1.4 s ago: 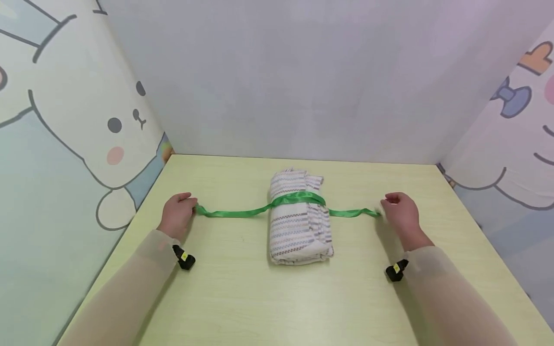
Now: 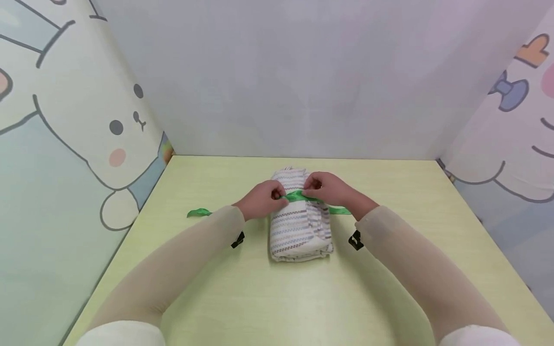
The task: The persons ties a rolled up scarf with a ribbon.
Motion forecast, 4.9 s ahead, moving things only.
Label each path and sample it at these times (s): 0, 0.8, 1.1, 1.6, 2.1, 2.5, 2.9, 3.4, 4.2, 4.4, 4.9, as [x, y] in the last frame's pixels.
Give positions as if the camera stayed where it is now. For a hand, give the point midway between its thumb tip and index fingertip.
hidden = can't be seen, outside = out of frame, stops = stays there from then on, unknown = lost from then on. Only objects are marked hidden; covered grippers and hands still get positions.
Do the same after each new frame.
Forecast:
left hand: [286, 201] [285, 198] [281, 198] [271, 204] [267, 203] [257, 205] [247, 207] [237, 205] [229, 210] [228, 209] [215, 209]
right hand: [304, 192] [312, 189] [316, 191] [323, 196] [328, 197] [335, 199] [347, 196] [359, 196] [373, 203] [374, 205] [383, 207]

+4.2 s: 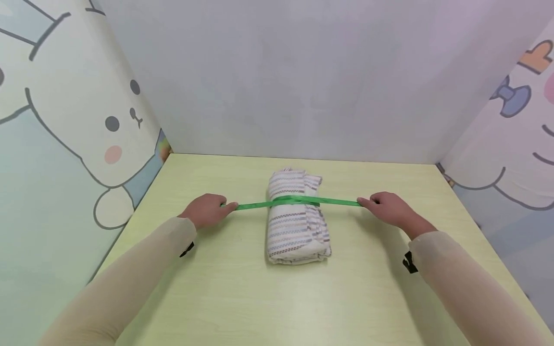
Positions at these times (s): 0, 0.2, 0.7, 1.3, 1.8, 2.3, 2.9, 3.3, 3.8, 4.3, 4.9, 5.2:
left hand: [226, 211] [224, 210] [212, 209] [216, 216] [219, 215] [233, 213] [240, 210] [243, 212] [256, 222] [264, 219] [263, 205] [260, 199]
right hand: [372, 207] [373, 208] [382, 211] [378, 216] [368, 217] [352, 213] [340, 209] [335, 214] [324, 215] [328, 205] [330, 198] [329, 197]

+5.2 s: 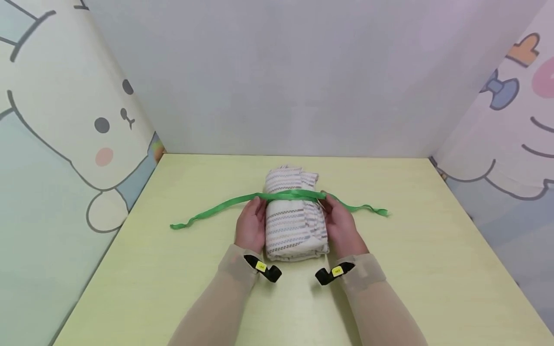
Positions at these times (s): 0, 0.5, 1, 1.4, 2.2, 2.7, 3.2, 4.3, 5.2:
green satin ribbon: [293, 194] [293, 194] [293, 194] [293, 193] [291, 196] [291, 198] [291, 198] [292, 186] [292, 182]
left hand: [258, 198] [253, 194] [250, 188] [253, 184] [254, 180] [265, 179] [273, 181] [291, 175] [294, 169]
right hand: [326, 193] [328, 192] [334, 187] [334, 183] [328, 178] [320, 181] [317, 179] [296, 176] [294, 169]

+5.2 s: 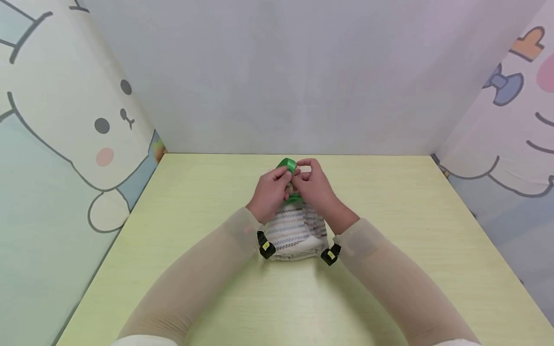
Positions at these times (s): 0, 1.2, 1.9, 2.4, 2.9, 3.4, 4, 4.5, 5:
left hand: [293, 168] [289, 171] [286, 166] [287, 166] [287, 171] [290, 177] [283, 178] [262, 175] [244, 173]
right hand: [294, 168] [295, 173] [290, 178] [287, 185] [302, 181] [315, 172] [345, 172] [363, 177] [378, 179]

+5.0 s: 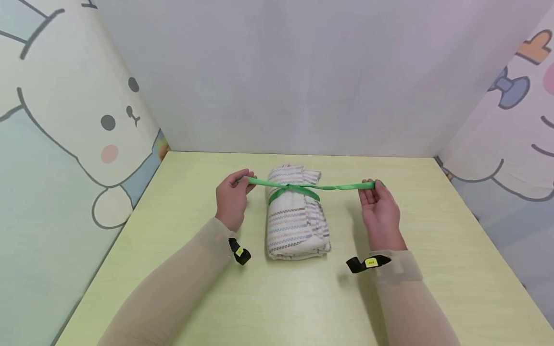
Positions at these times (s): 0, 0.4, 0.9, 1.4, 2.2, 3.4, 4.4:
left hand: [247, 173] [237, 173] [226, 171] [218, 185] [217, 189] [283, 199] unknown
right hand: [381, 180] [389, 179] [396, 174] [395, 185] [382, 192] [312, 192] unknown

